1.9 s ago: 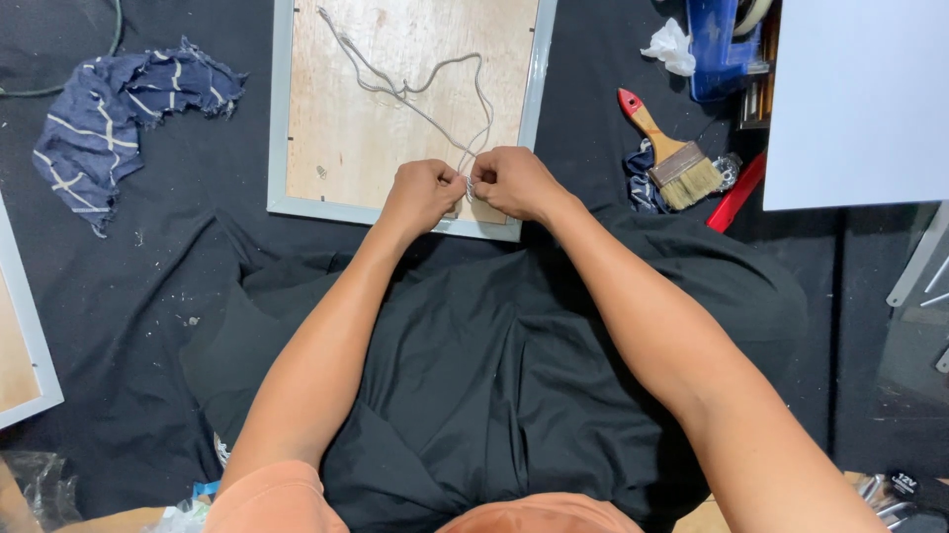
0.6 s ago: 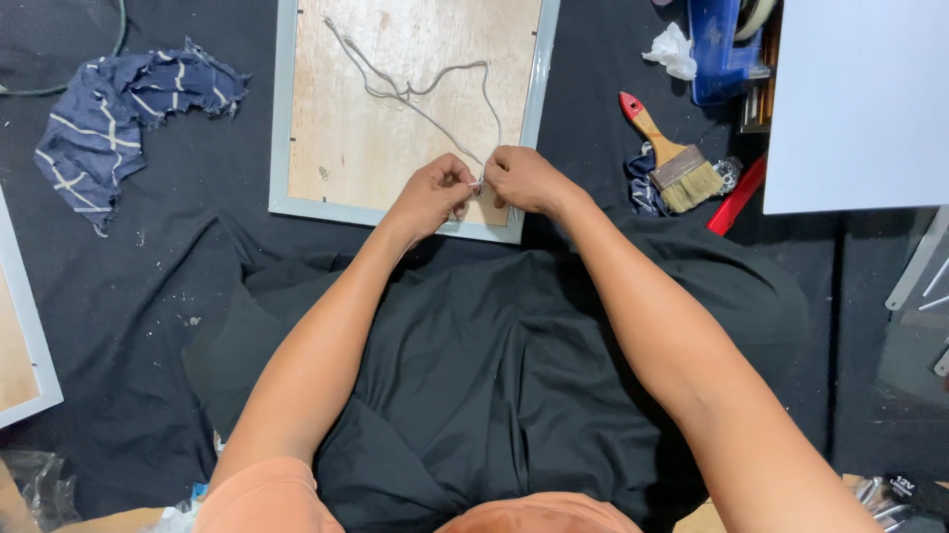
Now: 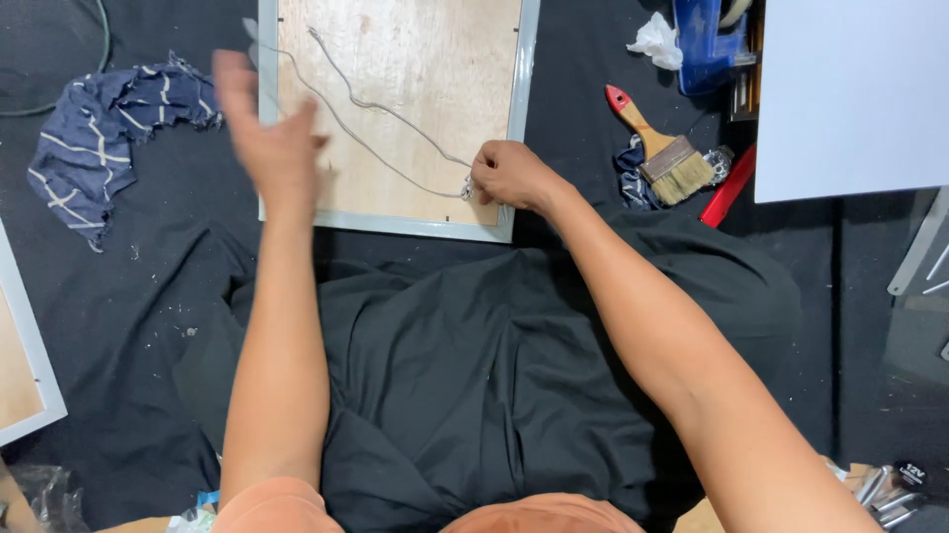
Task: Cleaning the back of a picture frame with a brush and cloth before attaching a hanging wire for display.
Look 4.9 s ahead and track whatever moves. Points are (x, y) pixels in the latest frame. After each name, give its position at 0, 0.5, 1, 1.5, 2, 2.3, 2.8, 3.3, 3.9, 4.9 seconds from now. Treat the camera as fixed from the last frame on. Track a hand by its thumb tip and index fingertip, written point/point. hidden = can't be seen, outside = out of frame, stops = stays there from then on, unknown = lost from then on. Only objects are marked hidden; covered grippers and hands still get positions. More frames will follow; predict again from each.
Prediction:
white hanging cord: (378, 126) (432, 152) (651, 11) (77, 141) (90, 149) stops
paintbrush with red-tipped handle: (660, 150) (660, 150) (660, 150) (660, 150) (660, 150) (660, 150) (660, 150) (700, 157) (368, 246) (474, 50)
gray picture frame with plywood back: (396, 104) (396, 104) (396, 104) (396, 104) (396, 104) (396, 104) (406, 74) (424, 72) (426, 48) (426, 48)
left hand: (310, 106)/(248, 73) (472, 189)/(459, 195) (350, 119)/(365, 116) outside (236, 153)/(180, 140) (277, 163)/(234, 161) (316, 194)/(275, 190) (306, 170)/(279, 148) (321, 172)/(308, 148) (433, 228)/(426, 153)
right hand: (481, 170)/(479, 183) (482, 114)/(477, 112) outside (412, 192)/(410, 169) (520, 147)/(534, 127) (555, 144)/(575, 141) (590, 150)/(624, 116) (669, 160)/(700, 150) (373, 248)/(365, 226) (476, 43)/(464, 32)

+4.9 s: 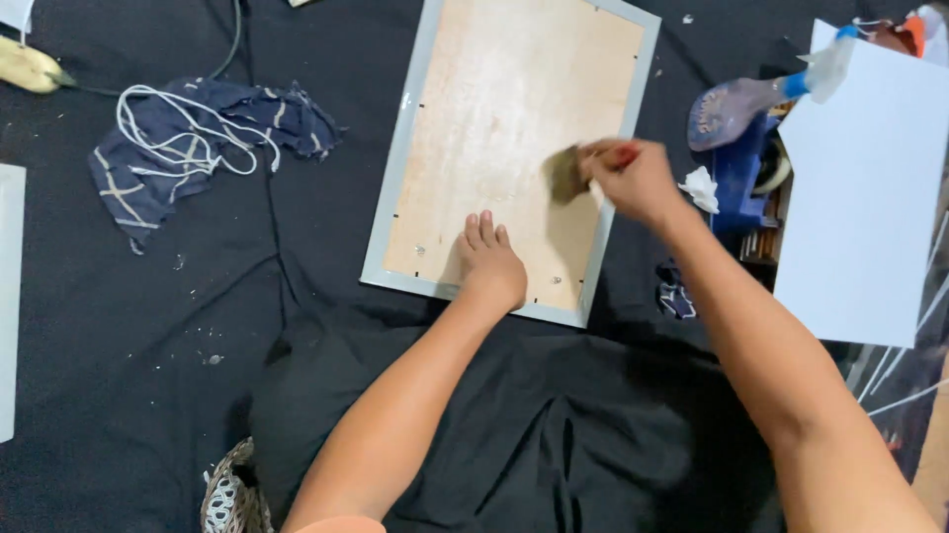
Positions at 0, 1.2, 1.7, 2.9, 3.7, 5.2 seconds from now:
paintbrush with red-tipped handle: (589, 166) (452, 95) (433, 104) outside (630, 171) (578, 258)
left hand: (498, 296)/(496, 229) (495, 207)/(442, 159) (488, 203)/(434, 153) (464, 209)/(440, 156) (476, 225)/(444, 163) (435, 204)/(368, 152)
right hand: (596, 162)/(584, 151) (448, 93)/(443, 82) (439, 92)/(435, 82) outside (629, 171)/(631, 153) (573, 266)/(571, 262)

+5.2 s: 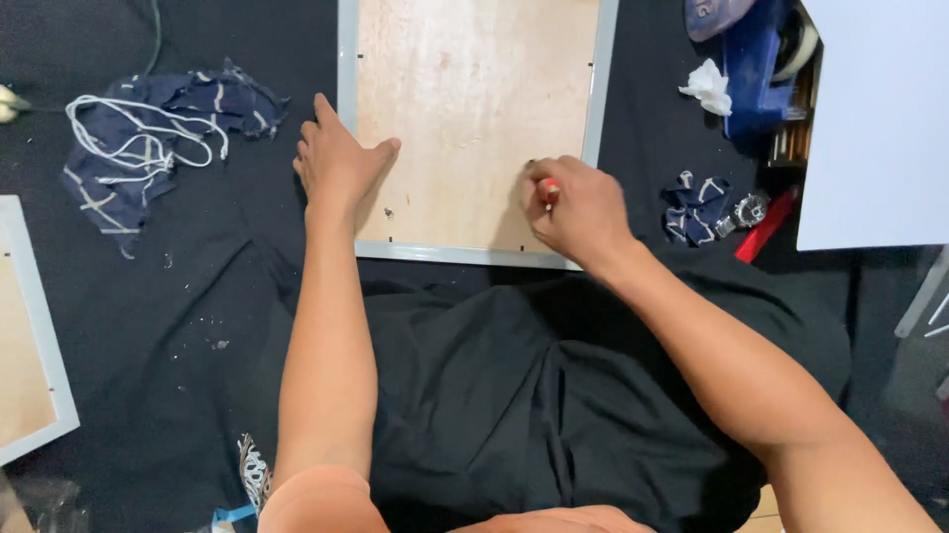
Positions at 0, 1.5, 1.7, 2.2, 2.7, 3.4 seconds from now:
paintbrush with red-tipped handle: (540, 184) (514, 70) (580, 203) (648, 128) (659, 136) (664, 142)
left hand: (392, 145)/(312, 99) (390, 142)/(341, 111) (390, 148)/(334, 111) (399, 146)/(340, 102) (398, 147)/(344, 101) (415, 160)/(349, 110)
right hand: (531, 193)/(531, 189) (511, 88)/(506, 73) (575, 208)/(566, 190) (613, 151)/(609, 138) (617, 148)/(618, 151) (611, 157)/(608, 149)

